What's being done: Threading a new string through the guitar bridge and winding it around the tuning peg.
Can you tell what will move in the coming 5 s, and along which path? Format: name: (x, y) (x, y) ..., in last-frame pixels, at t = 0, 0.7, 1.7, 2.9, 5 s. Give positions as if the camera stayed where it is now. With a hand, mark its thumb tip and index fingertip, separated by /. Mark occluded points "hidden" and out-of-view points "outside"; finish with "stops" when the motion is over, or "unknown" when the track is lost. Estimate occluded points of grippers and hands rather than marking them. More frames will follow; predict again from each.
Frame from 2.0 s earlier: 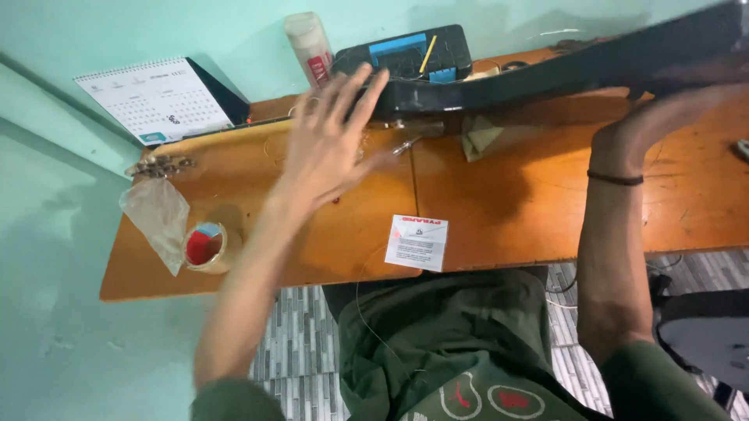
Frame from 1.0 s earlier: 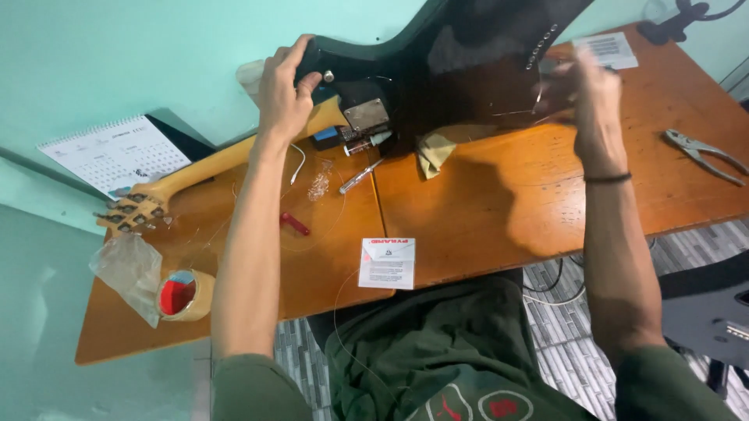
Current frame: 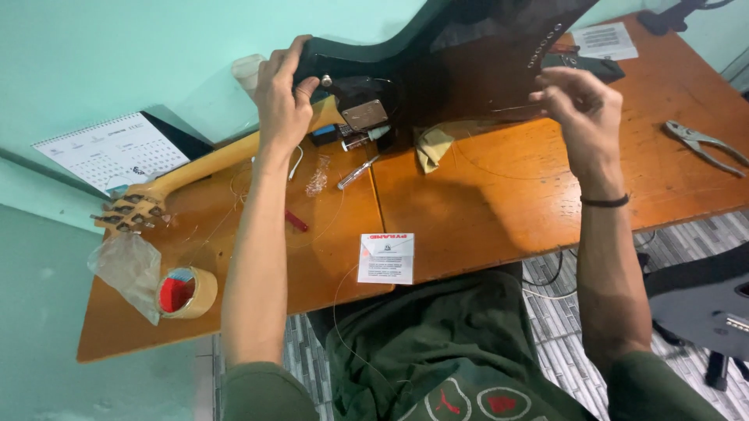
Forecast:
black electric guitar: (451, 80) (448, 78) (440, 83) (434, 82) (425, 74)
left hand: (312, 75)/(306, 37) (312, 77)/(306, 41) (314, 92)/(291, 59) (228, 157)/(233, 154) unknown
right hand: (549, 89)/(548, 73) (528, 56)/(561, 46) (525, 53)/(530, 39) (540, 46)/(529, 41) (516, 68)/(536, 13)

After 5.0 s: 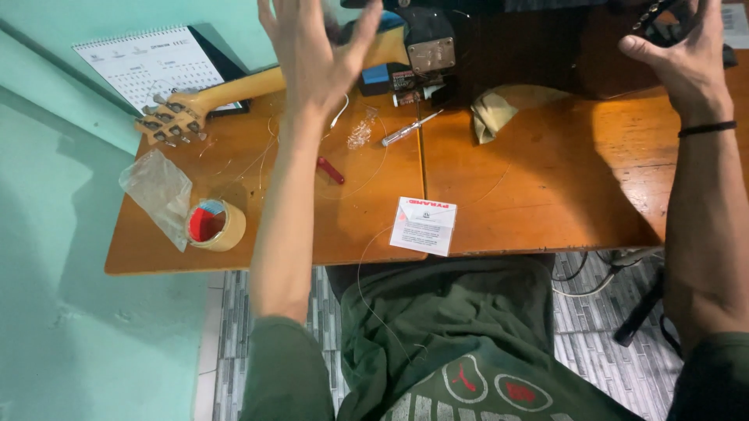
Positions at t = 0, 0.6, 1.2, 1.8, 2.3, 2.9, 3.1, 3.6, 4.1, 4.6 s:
black electric guitar: (509, 33) (526, 22) (535, 18) stops
white string packet with red lettering: (423, 227) (413, 245) (456, 202) (488, 219) (490, 227) (457, 264) (492, 338) (532, 316) outside (741, 46)
new guitar string with orange tag: hidden hidden hidden hidden hidden hidden (492, 293) (465, 257) (457, 251) (458, 266)
right hand: (621, 40)/outside (642, 28)/outside (671, 26)/outside (495, 211)/(499, 184) (527, 200)/(507, 195) (671, 203)/(647, 220) (529, 283)/(532, 291) (559, 277)/(530, 227) outside/(745, 207) outside

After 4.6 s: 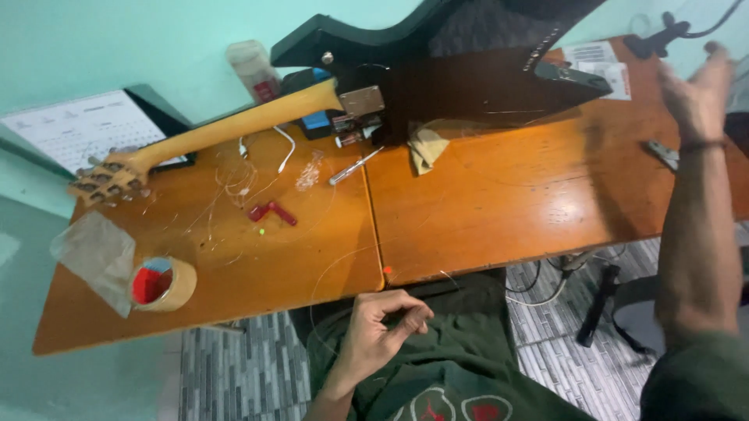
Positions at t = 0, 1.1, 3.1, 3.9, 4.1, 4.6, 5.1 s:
new guitar string with orange tag: (404, 292) (450, 357) hidden (411, 241) (414, 267) (408, 260) (408, 260)
left hand: (427, 305)/(433, 316) (438, 408)/(468, 361) (331, 402)/(338, 393) (421, 237)/(428, 235) (433, 260)/(432, 272) (418, 256)/(426, 243) (418, 263)/(455, 249)
right hand: (647, 75)/(693, 67) (448, 264)/(470, 238) unknown

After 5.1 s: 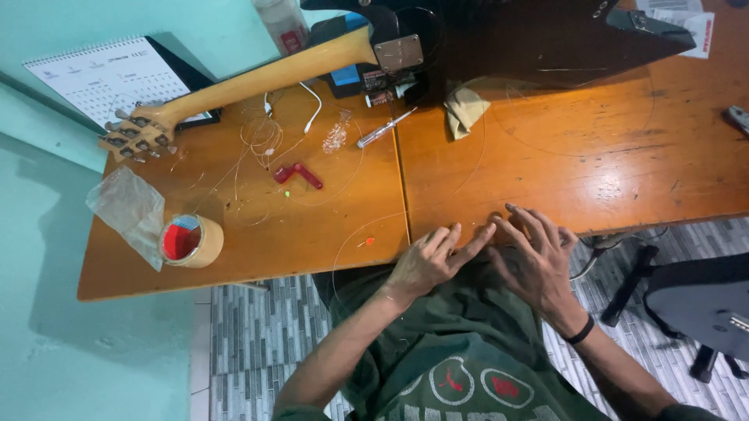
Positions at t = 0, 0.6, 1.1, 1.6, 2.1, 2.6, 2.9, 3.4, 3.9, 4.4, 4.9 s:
new guitar string with orange tag: (439, 234) (439, 234) (439, 234) (439, 234) (439, 234) (439, 247) (438, 245) (431, 249) stops
left hand: (450, 238)/(492, 226) (439, 239)/(469, 206) (444, 236)/(452, 202) (443, 241)/(452, 189) (431, 243)/(463, 233) (438, 258)/(466, 258) (440, 255)/(445, 237) (435, 252)/(409, 231) (434, 254)/(411, 243) stops
right hand: (488, 251)/(493, 219) (469, 261)/(472, 220) (477, 259)/(472, 220) (478, 262)/(513, 217) (487, 267)/(492, 234) (467, 273)/(458, 245) (466, 272)/(448, 247) (469, 271)/(464, 237) (457, 273)/(442, 248) (458, 264)/(440, 248) (458, 265)/(438, 246)

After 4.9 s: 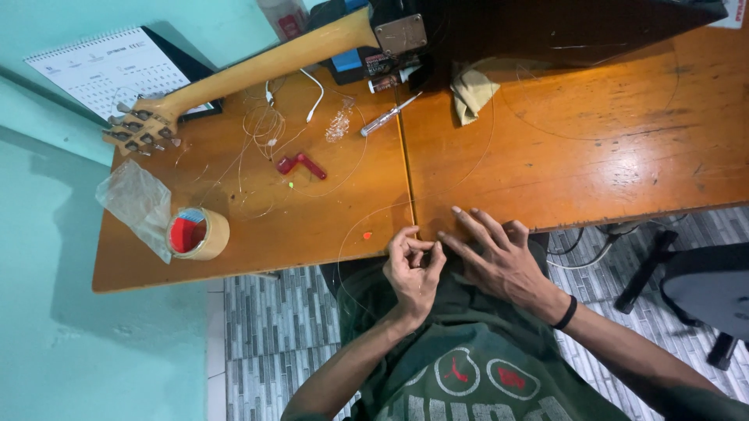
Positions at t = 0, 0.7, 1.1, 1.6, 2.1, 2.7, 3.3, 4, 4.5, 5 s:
new guitar string with orange tag: (435, 242) (428, 248) (428, 249) (430, 250) (436, 256) (431, 251) (430, 250) (396, 265) (436, 238) (468, 250)
left hand: (437, 244)/(419, 230) (430, 248)/(415, 245) (429, 248)/(421, 250) (431, 249)/(424, 252) (436, 251)/(432, 260) (431, 248)/(427, 256) (431, 248)/(431, 259) (395, 270)/(388, 283) (437, 240)/(418, 244) (466, 255)/(443, 256)
right hand: (464, 257)/(443, 238) (462, 254)/(450, 235) (456, 257)/(434, 244) (455, 257)/(437, 240) (467, 255)/(455, 230) (459, 260)/(437, 244) (452, 260)/(435, 245) (464, 256)/(455, 222) (500, 220)/(500, 189) (478, 258)/(473, 241)

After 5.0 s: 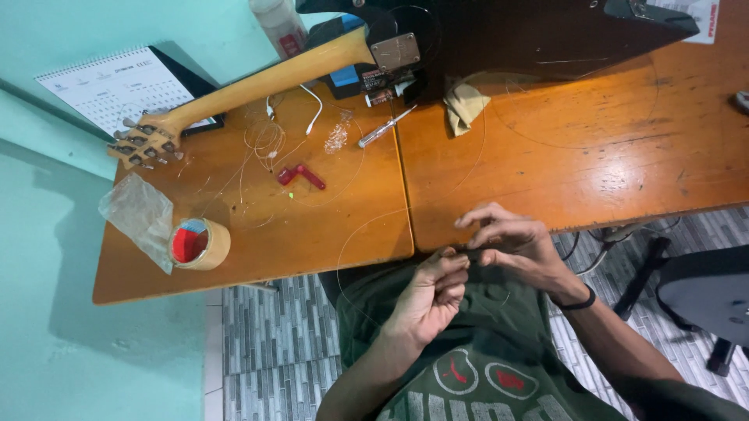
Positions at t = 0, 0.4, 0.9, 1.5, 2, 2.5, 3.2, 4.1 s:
new guitar string with orange tag: (466, 254) (472, 258) (466, 259) (450, 254) (460, 262) (462, 263) (466, 271) (492, 257)
left hand: (464, 259)/(441, 260) (467, 263)/(451, 258) (463, 264)/(445, 259) (451, 257)/(428, 260) (460, 263)/(436, 263) (462, 263)/(439, 261) (463, 269)/(445, 262) (496, 259)/(499, 280)
right hand: (475, 261)/(470, 244) (493, 263)/(487, 255) (508, 255)/(504, 256) (525, 237)/(518, 225) (502, 259)/(497, 251) (491, 265)/(489, 253) (505, 277)/(507, 279) (491, 243)/(480, 237)

